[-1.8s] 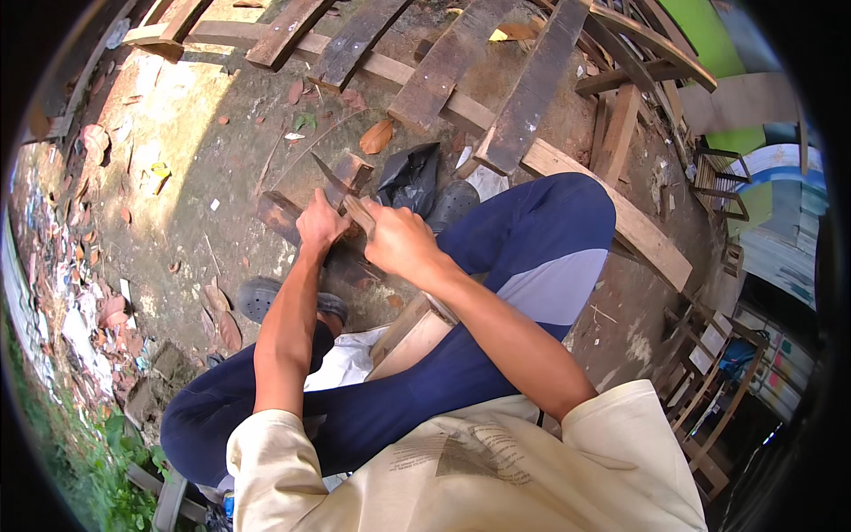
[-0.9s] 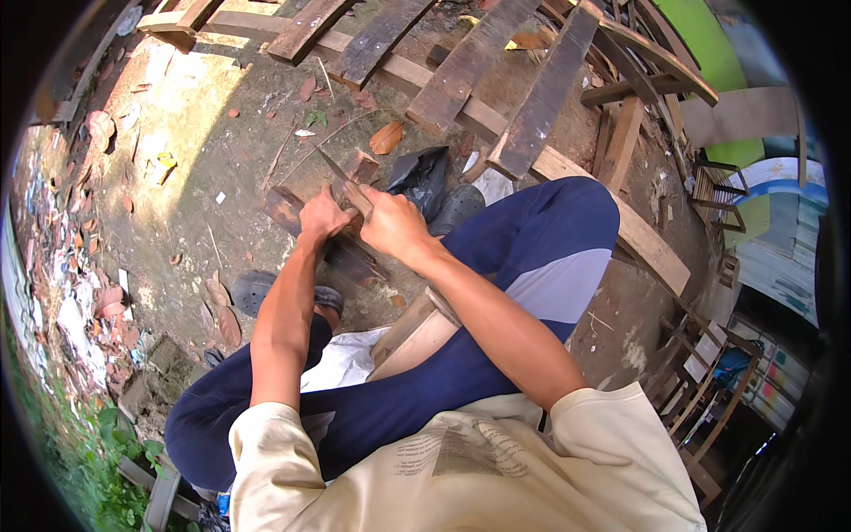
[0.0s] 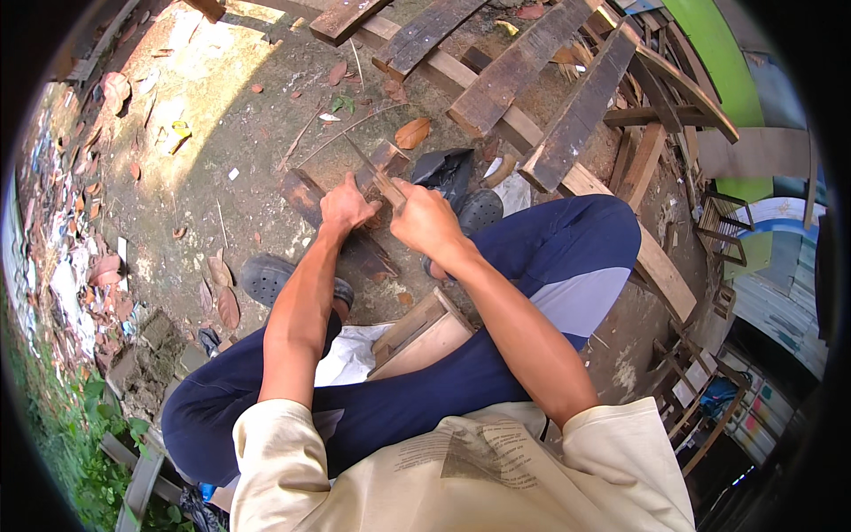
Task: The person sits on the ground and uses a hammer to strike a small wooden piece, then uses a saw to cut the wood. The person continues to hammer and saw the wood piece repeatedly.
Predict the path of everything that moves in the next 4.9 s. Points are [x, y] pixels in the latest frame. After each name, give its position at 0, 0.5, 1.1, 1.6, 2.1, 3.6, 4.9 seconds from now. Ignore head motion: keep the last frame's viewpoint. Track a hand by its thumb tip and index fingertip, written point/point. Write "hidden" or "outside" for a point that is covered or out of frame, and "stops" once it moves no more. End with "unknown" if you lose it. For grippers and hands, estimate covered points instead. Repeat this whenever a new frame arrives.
hand saw with wooden handle: [376, 174] [376, 177] [430, 249] [428, 240] [402, 213] [407, 230] [421, 243]
right hand: [404, 220]/[399, 189] [402, 225]/[398, 188] [465, 317]/[456, 270] [466, 307]/[460, 257] [438, 276]/[430, 232] [444, 299]/[443, 251] [458, 314]/[458, 268]

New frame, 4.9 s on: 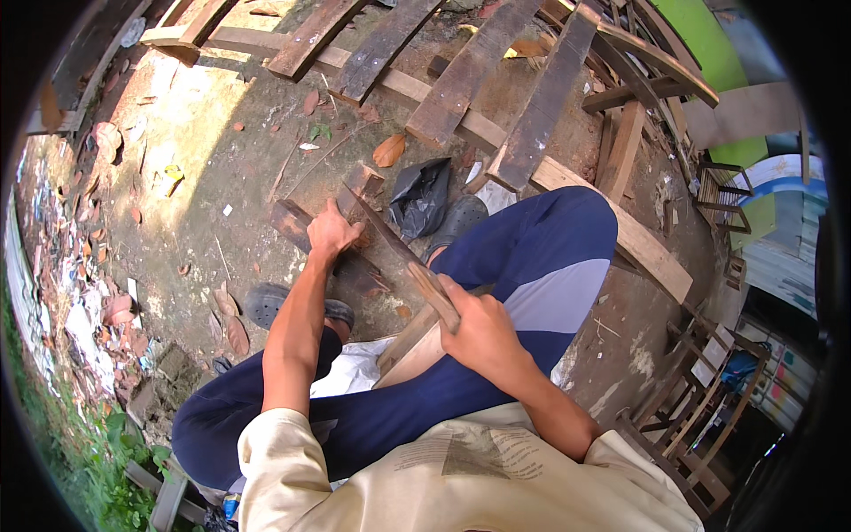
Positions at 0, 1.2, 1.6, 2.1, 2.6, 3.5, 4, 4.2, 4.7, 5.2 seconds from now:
hand saw with wooden handle: [406, 258] [475, 279] [481, 254] [435, 262] [396, 258] [390, 291] [385, 297] [377, 294] [350, 244] [339, 247]
narrow dark wooden slat: [348, 198] [347, 196] [333, 217] [333, 217] [345, 203] stops
left hand: [361, 223]/[332, 205] [358, 218]/[332, 195] [413, 262]/[419, 240] [414, 250]/[412, 224] [364, 202]/[332, 182] [361, 218]/[338, 209] [366, 215]/[340, 203] [368, 217]/[340, 203] [359, 223]/[336, 204] [356, 222]/[336, 200]
right hand: [446, 325]/[445, 280] [505, 339]/[512, 297] [513, 318]/[520, 278] [482, 340]/[485, 274] [443, 317]/[425, 266] [439, 348]/[414, 301] [438, 358]/[414, 311] [421, 353]/[402, 300] [372, 290]/[369, 243] [360, 293]/[363, 247]

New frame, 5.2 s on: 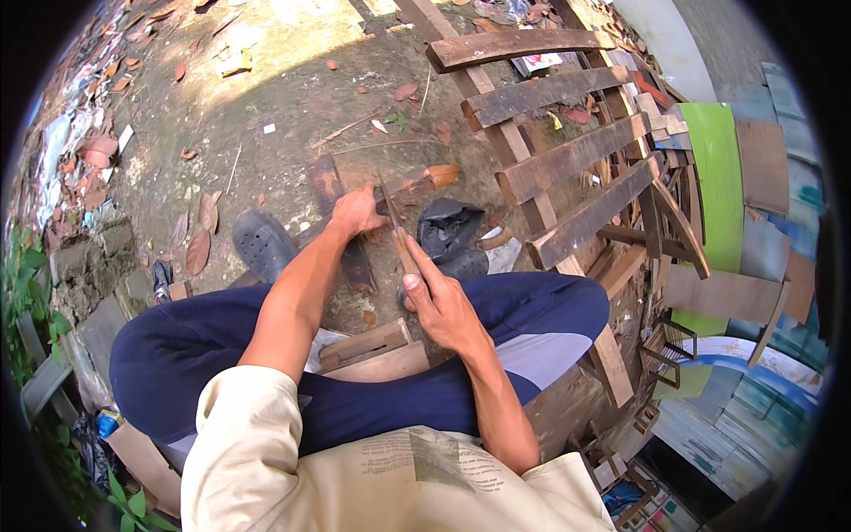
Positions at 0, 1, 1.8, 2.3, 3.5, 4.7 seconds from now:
hand saw with wooden handle: [398, 230] [405, 226] [409, 223] [401, 191] [400, 199] [414, 248]
right hand: [401, 280]/[411, 242] [398, 269]/[405, 235] [395, 264]/[405, 230] [386, 234]/[400, 213] [393, 246]/[401, 215] [416, 304]/[430, 251]

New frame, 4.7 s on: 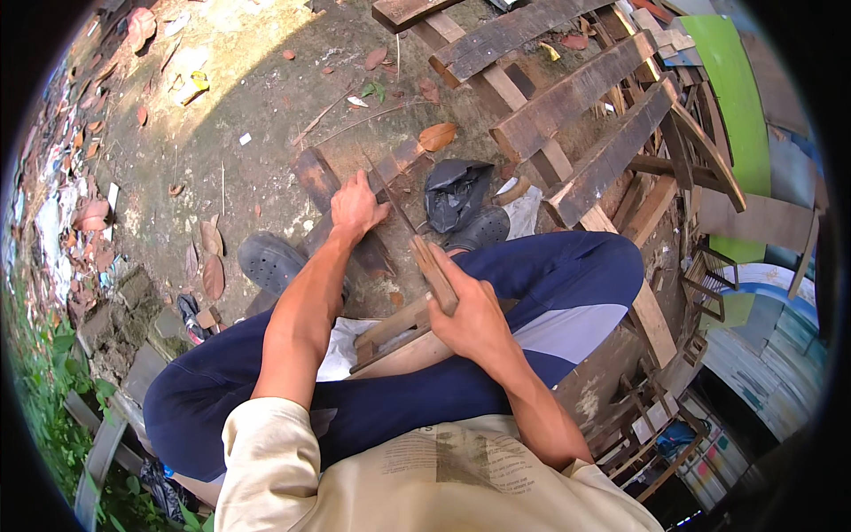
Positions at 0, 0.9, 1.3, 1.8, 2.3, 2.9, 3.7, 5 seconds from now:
hand saw with wooden handle: [415, 237] [413, 257] [411, 246] [437, 285] [432, 272] [388, 190] [390, 200] [387, 182]
right hand: [428, 298]/[433, 236] [420, 319]/[428, 254] [423, 315]/[432, 255] [438, 345]/[451, 280] [436, 329]/[446, 272] [402, 253]/[411, 203] [408, 273]/[420, 226] [400, 257]/[414, 216]

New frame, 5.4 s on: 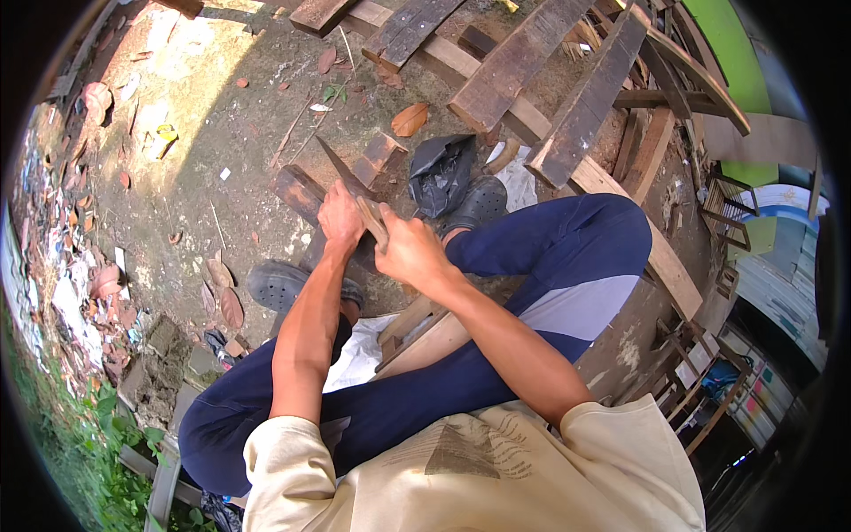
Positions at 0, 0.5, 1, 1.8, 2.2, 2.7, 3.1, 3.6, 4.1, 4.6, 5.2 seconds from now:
hand saw with wooden handle: [359, 194] [357, 192] [374, 222] [362, 201] [382, 234] [374, 243] [378, 234] [357, 198] [353, 188] [427, 290] [462, 275]
left hand: [365, 206]/[340, 192] [364, 206]/[338, 194] [364, 201]/[338, 188] [359, 198]/[336, 184] [361, 195]/[337, 182] [359, 199]/[332, 179] [358, 208]/[326, 187] [364, 197]/[342, 172] [361, 199]/[339, 171] [373, 196]/[341, 174] [353, 167]/[332, 162]
right hand: [388, 259]/[393, 215] [388, 261]/[393, 217] [404, 284]/[409, 236] [390, 262]/[397, 221] [404, 307]/[413, 240] [397, 319]/[392, 224] [401, 287]/[394, 219] [378, 234]/[368, 192] [383, 239]/[370, 192] [474, 359]/[467, 301] [507, 355]/[517, 288]

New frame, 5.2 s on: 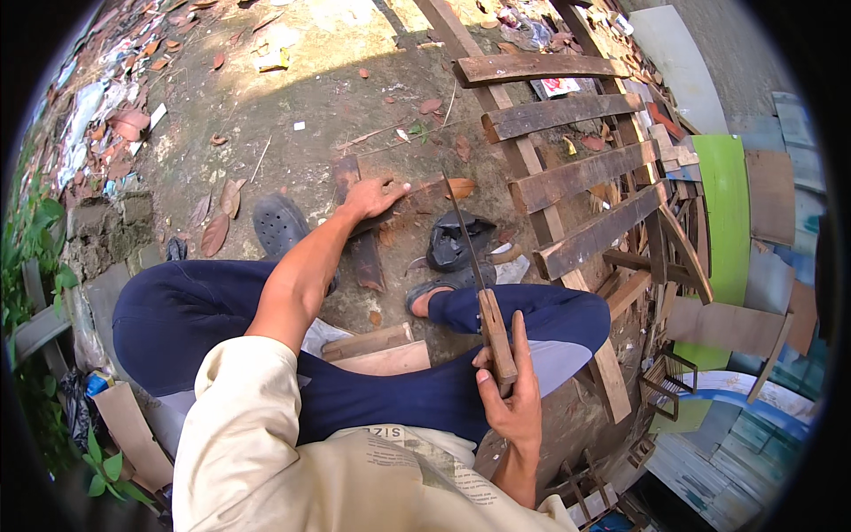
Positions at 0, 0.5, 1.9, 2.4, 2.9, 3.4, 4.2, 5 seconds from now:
hand saw with wooden handle: [483, 289] [465, 271] [416, 215] [420, 237] [422, 212] [427, 218] [424, 213] [425, 227]
narrow dark wooden slat: [387, 203] [393, 208] [403, 200] stops
left hand: [408, 191]/[388, 180] [421, 219]/[400, 188] [399, 226]/[386, 197] [389, 224]/[381, 199] [388, 224]/[380, 198] [385, 227]/[377, 202] [389, 219]/[378, 193] [392, 223]/[382, 197]
right hand: [484, 369]/[517, 316] [469, 343]/[496, 300] [408, 252]/[425, 215] [397, 280]/[423, 242] [405, 257]/[428, 225] [410, 268]/[429, 239] [411, 257]/[427, 229] [417, 267]/[434, 237]

